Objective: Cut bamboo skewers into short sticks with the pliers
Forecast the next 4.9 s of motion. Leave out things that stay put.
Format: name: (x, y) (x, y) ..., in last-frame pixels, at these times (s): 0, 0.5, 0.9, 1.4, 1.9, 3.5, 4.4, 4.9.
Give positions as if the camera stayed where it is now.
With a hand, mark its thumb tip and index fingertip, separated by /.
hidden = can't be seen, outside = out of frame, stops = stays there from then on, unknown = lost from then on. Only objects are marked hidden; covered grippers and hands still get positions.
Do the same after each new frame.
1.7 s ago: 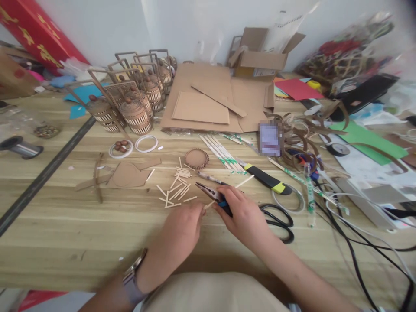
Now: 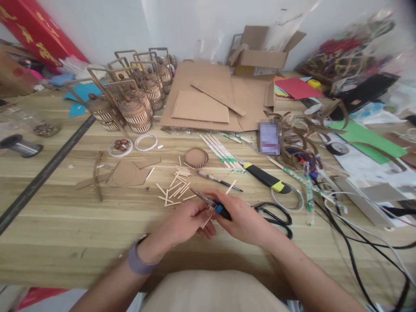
blue-handled pliers: (218, 208) (220, 203) (216, 209) (241, 228) hidden hidden (238, 209) (221, 203)
bamboo skewer: (220, 203) (207, 189) (210, 187) (214, 200) (222, 207) (221, 206) (205, 192) (212, 207)
left hand: (219, 210)/(213, 222) (215, 201)/(210, 211) (216, 206)/(213, 211) (216, 211)/(215, 225) (224, 217)/(221, 231) (221, 216)/(218, 234) (201, 204)/(201, 217) (196, 213)/(204, 217)
right hand: (215, 214)/(200, 195) (208, 213)/(206, 188) (207, 221)/(206, 195) (235, 242)/(232, 237) unknown

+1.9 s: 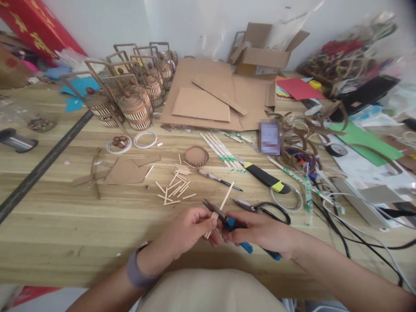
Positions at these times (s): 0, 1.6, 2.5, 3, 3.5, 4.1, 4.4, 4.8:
blue-handled pliers: hidden hidden (238, 209) (221, 202) (217, 199) (221, 211) (219, 212) (226, 200)
bamboo skewer: (222, 206) (221, 205) (205, 191) (212, 206) (210, 202) (209, 217) (211, 220) (207, 202)
left hand: (225, 217)/(222, 231) (222, 215)/(218, 233) (202, 203)/(201, 216) (196, 212)/(203, 216) (199, 208)/(201, 217) (215, 203)/(212, 216) (220, 210)/(214, 224) (214, 202)/(211, 215)

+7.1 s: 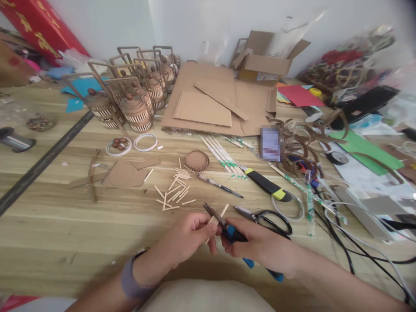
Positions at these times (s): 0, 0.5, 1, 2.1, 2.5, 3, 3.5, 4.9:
blue-handled pliers: (233, 232) (230, 233) (230, 233) (219, 209) (214, 205) (221, 222) (223, 214) (224, 163)
bamboo skewer: (219, 218) (218, 220) (217, 218) (211, 212) (207, 207) (206, 227) (207, 221) hidden
left hand: (224, 224)/(223, 242) (220, 226)/(217, 242) (218, 220)/(214, 244) (198, 219)/(207, 225) (194, 217)/(200, 221) (217, 212)/(212, 220) (220, 213)/(216, 222) (207, 223)/(214, 220)
right hand: (232, 252)/(222, 244) (217, 242)/(215, 249) (221, 246)/(217, 241) (216, 212)/(219, 214) (213, 207)/(215, 211) (216, 222)/(217, 225) (214, 219)/(213, 208) (225, 169)/(224, 166)

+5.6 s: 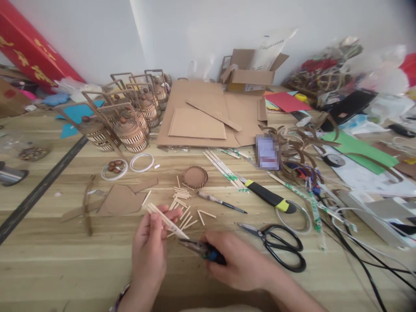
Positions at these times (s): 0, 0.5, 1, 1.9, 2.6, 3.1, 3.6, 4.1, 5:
blue-handled pliers: (209, 252) (217, 255) (223, 253) (322, 253) (337, 248) (342, 256) (348, 267) stops
bamboo skewer: (170, 224) (169, 223) (169, 220) (125, 225) (147, 244) (148, 252) (147, 248) (143, 248) (183, 263)
bamboo skewer: (172, 222) (170, 223) (169, 219) (125, 230) (148, 248) (149, 255) (147, 250) (143, 250) (187, 264)
clear plastic wrapper with green print: (186, 237) (193, 240) (205, 239) (263, 235) (320, 201) hidden hidden hidden (320, 208)
left hand: (158, 209)/(164, 207) (169, 216)/(173, 221) unknown
right hand: (211, 265)/(209, 262) (212, 259)/(213, 257) (218, 257)/(214, 251) (289, 236)/(290, 243) (317, 216)/(329, 221) (257, 150)/(268, 143) (268, 150)/(272, 146) (253, 149)/(279, 141) (325, 220)/(339, 237)

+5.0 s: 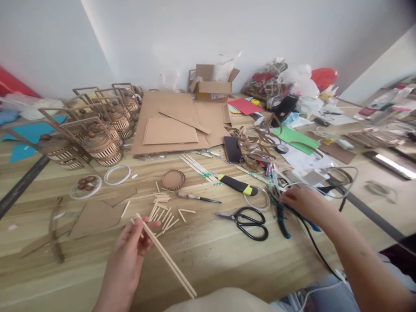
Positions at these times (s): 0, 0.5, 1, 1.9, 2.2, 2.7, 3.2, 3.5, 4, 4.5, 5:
blue-handled pliers: (286, 217) (289, 216) (322, 204) (281, 185) (268, 179) (259, 169) (200, 235) (206, 220) (210, 211) (201, 227) (200, 225)
bamboo skewer: (166, 258) (186, 244) (187, 241) (175, 253) (177, 255) (175, 255) (188, 234) (193, 213) (195, 195) (167, 201) (164, 195)
bamboo skewer: (169, 257) (188, 243) (190, 240) (211, 233) stops
clear plastic wrapper with green print: (273, 184) (273, 184) (293, 184) hidden hidden hidden hidden hidden hidden hidden hidden
left hand: (150, 218)/(147, 221) (175, 205)/(174, 212) (176, 204)/(178, 212) (175, 202)/(176, 217) (177, 205)/(178, 220) (175, 206)/(176, 222) (177, 190)/(181, 204) (176, 197)/(184, 202) (203, 225)/(207, 239) (189, 214)/(191, 220) (188, 213)/(192, 216)
right hand: (279, 195)/(288, 205) (278, 216)/(283, 203) (305, 209)/(315, 203) unknown

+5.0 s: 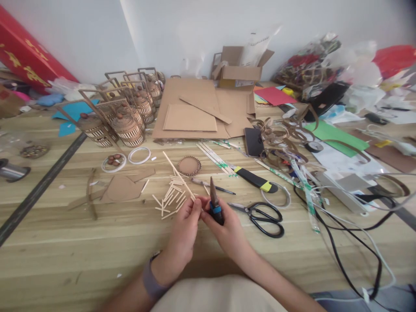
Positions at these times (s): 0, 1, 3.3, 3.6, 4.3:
blue-handled pliers: (216, 208) (231, 218) hidden (230, 244) hidden
bamboo skewer: (181, 177) (191, 188) (221, 219) stops
left hand: (202, 197)/(206, 201) (206, 209)/(205, 213) (225, 243)/(223, 257) stops
right hand: (202, 211)/(206, 212) (221, 228)/(223, 226) unknown

